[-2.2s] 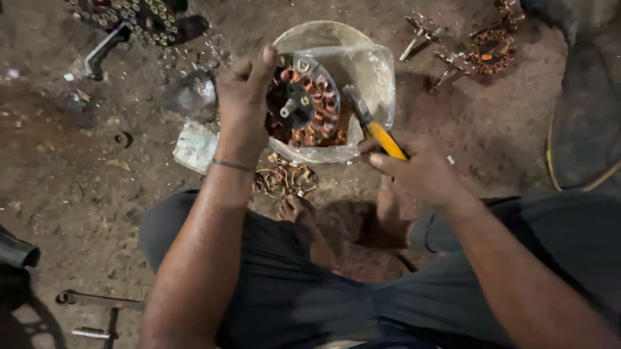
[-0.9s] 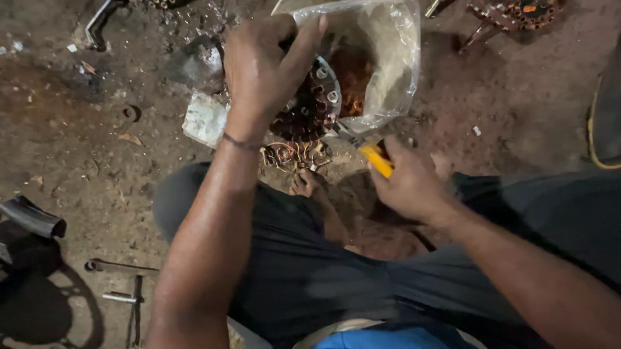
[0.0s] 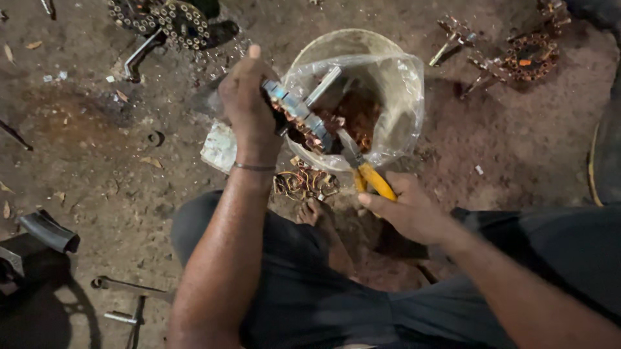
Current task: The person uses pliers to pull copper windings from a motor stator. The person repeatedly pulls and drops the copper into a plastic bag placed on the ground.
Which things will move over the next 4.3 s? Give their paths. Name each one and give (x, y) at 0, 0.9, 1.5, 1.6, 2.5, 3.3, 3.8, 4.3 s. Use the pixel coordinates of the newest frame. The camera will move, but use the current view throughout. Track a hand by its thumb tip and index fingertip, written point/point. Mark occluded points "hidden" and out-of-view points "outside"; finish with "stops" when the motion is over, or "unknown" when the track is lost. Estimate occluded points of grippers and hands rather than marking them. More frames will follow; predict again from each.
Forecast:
round motor stator with copper windings and shaft: (296, 114) (321, 157) (317, 122) (313, 115) (315, 112) (323, 134) (320, 124) (342, 127)
yellow-handled pliers: (362, 168) (373, 189) (362, 193) (358, 189) (374, 143) (364, 182) (361, 158) (376, 153)
left hand: (254, 52)/(269, 82) (347, 91)/(338, 64) (303, 57)/(296, 90) (278, 50)/(277, 84) (259, 70)/(278, 99) (302, 71)/(327, 98) (282, 72)/(293, 100) (311, 83)/(336, 87)
right hand: (361, 198)/(360, 189) (379, 217)/(381, 201) (355, 212)/(357, 219) (355, 211)/(353, 222) (366, 174)/(362, 152) (360, 202)/(369, 189) (355, 186)/(370, 182) (367, 183)/(373, 163)

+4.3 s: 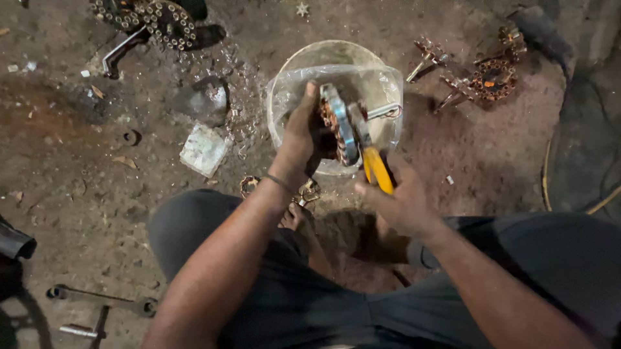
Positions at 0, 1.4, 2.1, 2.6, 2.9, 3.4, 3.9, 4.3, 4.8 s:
round motor stator with copper windings and shaft: (338, 124) (302, 104) (296, 96) (307, 110) (307, 123) (294, 115) (295, 110) (286, 115) (295, 129)
yellow-handled pliers: (370, 152) (384, 135) (346, 189) (353, 146) (364, 142) (375, 144) (360, 162) (352, 165) (356, 169)
left hand: (309, 76)/(334, 82) (271, 41)/(271, 74) (255, 45)/(268, 80) (271, 48)/(273, 90) (305, 57)/(287, 89) (268, 51)/(265, 90) (267, 54)/(287, 50) (259, 46)/(279, 68) (280, 54)/(299, 71)
right hand: (360, 182)/(366, 162) (386, 161)/(399, 147) (351, 215)/(342, 199) (353, 174)/(351, 168) (368, 160)/(372, 143) (369, 162)/(371, 163) (366, 188)/(348, 178) (378, 208)/(346, 185) (379, 199)/(356, 174)

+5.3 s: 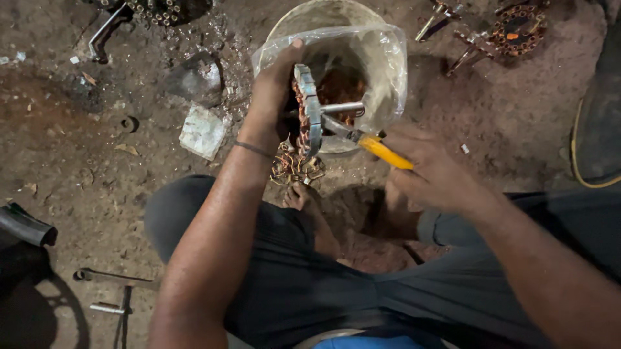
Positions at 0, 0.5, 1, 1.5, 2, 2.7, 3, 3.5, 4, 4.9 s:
round motor stator with copper windings and shaft: (308, 111) (298, 98) (285, 77) (303, 110) (306, 94) (277, 80) (296, 74) (301, 78) (298, 76) (310, 105)
yellow-handled pliers: (369, 143) (351, 152) (358, 141) (368, 143) (365, 147) (392, 103) (387, 107) (389, 117) (397, 107) (373, 136)
left hand: (298, 43)/(309, 51) (250, 31)/(276, 44) (221, 15)/(239, 35) (291, 29)/(302, 60) (280, 25)/(294, 37) (222, 30)/(245, 43) (251, 29)/(266, 52) (260, 32)/(271, 61) (255, 29)/(277, 27) (298, 44)/(321, 56)
right hand: (396, 168)/(376, 148) (371, 198)/(350, 191) (367, 193)/(365, 182) (390, 170)/(374, 153) (380, 184)/(371, 174) (392, 138)/(385, 135) (407, 145)/(398, 103) (422, 147)/(410, 115) (421, 148)/(412, 107) (387, 166)/(377, 135)

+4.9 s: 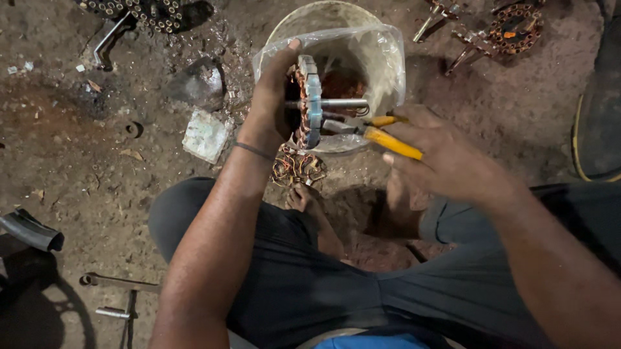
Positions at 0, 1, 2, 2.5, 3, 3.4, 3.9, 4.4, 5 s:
round motor stator with copper windings and shaft: (308, 102) (298, 82) (317, 78) (339, 108) (338, 139) (333, 124) (317, 103) (311, 90) (310, 82)
yellow-handled pliers: (371, 131) (353, 154) (368, 130) (443, 32) (379, 79) (379, 88) (402, 91) (371, 125) (375, 127)
left hand: (293, 42)/(317, 53) (258, 13)/(264, 55) (303, 32)/(299, 34) (322, 48)/(325, 47) (333, 54)/(342, 81) (328, 63)/(332, 63) (278, 46)/(307, 72) (274, 33)/(320, 59) (276, 35)/(295, 55)
right hand: (386, 160)/(375, 130) (355, 196)/(353, 176) (367, 160)/(375, 154) (433, 50)/(446, 33) (406, 99)/(393, 79) (398, 123)/(392, 89) (413, 130)/(416, 100) (382, 156)/(377, 122) (381, 141)/(393, 102)

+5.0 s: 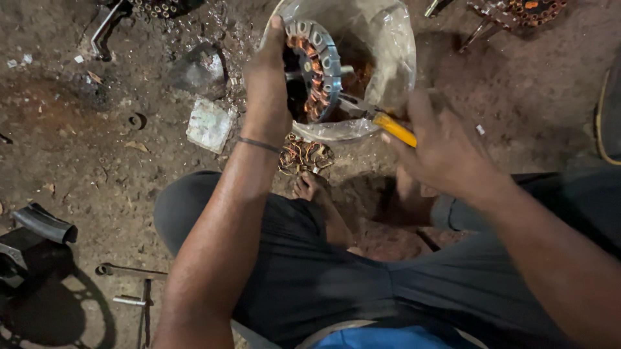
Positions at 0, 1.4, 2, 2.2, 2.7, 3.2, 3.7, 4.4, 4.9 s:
round motor stator with copper windings and shaft: (310, 71) (322, 66) (317, 41) (320, 61) (306, 67) (293, 59) (325, 66) (286, 65) (308, 69)
yellow-handled pliers: (380, 118) (374, 139) (379, 94) (431, 38) (385, 103) (366, 116) (371, 116) (359, 121) (366, 115)
left hand: (274, 21)/(295, 42) (295, 30)/(295, 29) (285, 0)/(279, 37) (290, 18)/(292, 47) (259, 21)/(269, 61) (242, 25)/(259, 59) (281, 27)/(293, 28) (254, 33)/(290, 34) (286, 24)/(315, 27)
right hand: (386, 133)/(399, 91) (365, 165)/(372, 153) (401, 106)/(390, 80) (418, 57)/(458, 11) (384, 109)/(374, 106) (386, 152)/(362, 131) (379, 155)/(359, 121) (383, 158)/(367, 117) (385, 147)/(374, 106)

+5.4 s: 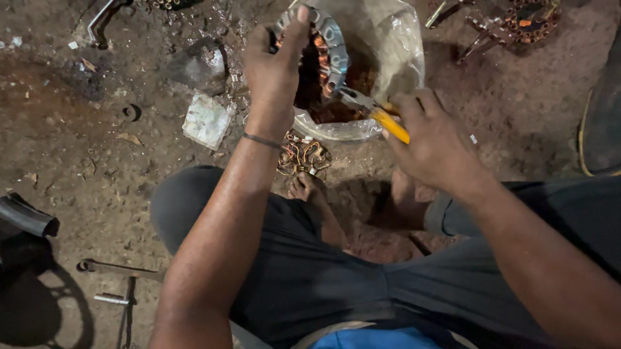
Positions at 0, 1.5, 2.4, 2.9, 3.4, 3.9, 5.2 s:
round motor stator with copper windings and shaft: (315, 56) (331, 40) (334, 62) (311, 56) (324, 77) (311, 66) (332, 81)
yellow-handled pliers: (378, 114) (375, 126) (477, 24) (425, 44) (432, 67) (449, 55) (527, 109)
left hand: (301, 17)/(290, 33) (287, 15)/(281, 34) (325, 31)/(318, 27) (301, 21)/(285, 34) (329, 48)/(307, 30) (298, 38)/(286, 41) (318, 40)/(311, 37)
right hand: (390, 137)/(399, 99) (370, 147)/(365, 128) (452, 41)/(495, 3) (435, 77)/(452, 39) (431, 106)/(448, 68) (449, 92)/(468, 55) (512, 139)/(541, 86)

